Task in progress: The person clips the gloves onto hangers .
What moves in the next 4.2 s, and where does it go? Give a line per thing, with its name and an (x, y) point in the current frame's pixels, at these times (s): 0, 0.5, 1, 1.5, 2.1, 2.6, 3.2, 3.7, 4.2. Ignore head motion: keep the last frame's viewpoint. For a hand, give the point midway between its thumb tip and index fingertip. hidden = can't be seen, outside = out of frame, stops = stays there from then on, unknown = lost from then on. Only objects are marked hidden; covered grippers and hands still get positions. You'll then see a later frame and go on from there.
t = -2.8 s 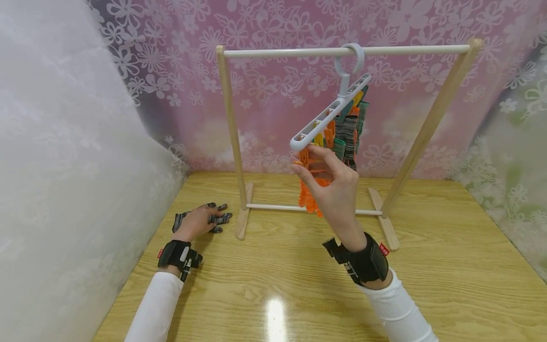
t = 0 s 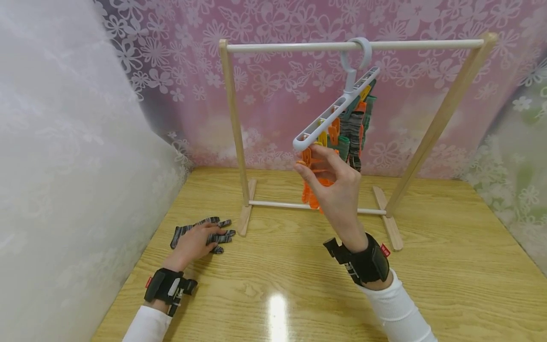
grey and black striped knit glove: (203, 235) (204, 241) (209, 247) (216, 253) (227, 259) (242, 262) (267, 266) (275, 264) (278, 258)
left hand: (225, 238) (226, 246) (232, 254) (239, 259) (250, 267) (264, 270) (287, 279) (294, 282) (293, 277)

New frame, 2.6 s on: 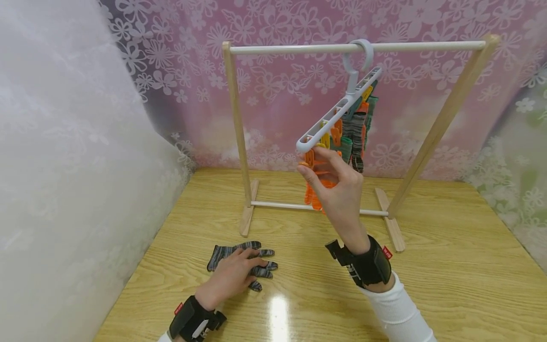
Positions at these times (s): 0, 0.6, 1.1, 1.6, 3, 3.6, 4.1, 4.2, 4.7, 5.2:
grey and black striped knit glove: (244, 262) (268, 266) (276, 264) (279, 258) (278, 257) stops
left hand: (266, 270) (288, 280) (296, 282) (295, 277) (282, 263) (281, 252) (287, 220) (286, 221) (283, 226) (282, 228)

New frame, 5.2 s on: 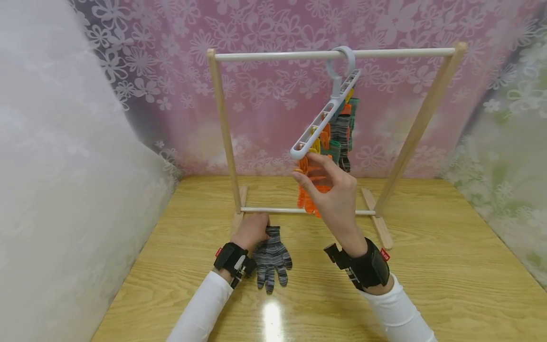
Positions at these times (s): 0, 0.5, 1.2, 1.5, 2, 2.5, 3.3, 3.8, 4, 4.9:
grey and black striped knit glove: (271, 257) (271, 256) (272, 257) (274, 255) (276, 240) (269, 233) (284, 226) (287, 221) (289, 219) (294, 208)
left hand: (272, 232) (278, 229) (282, 227) (283, 228) (285, 215) (287, 215) (295, 209) (297, 206) (299, 202) (298, 188)

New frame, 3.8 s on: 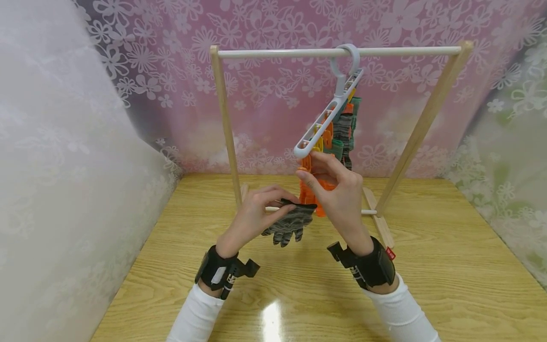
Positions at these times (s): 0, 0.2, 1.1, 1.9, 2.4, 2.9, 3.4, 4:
grey and black striped knit glove: (289, 220) (292, 219) (297, 207) (298, 204) (300, 200) (300, 199) (299, 197) (293, 196)
left hand: (300, 205) (301, 202) (301, 188) (301, 181) (303, 177) (304, 173) (302, 174) (294, 168)

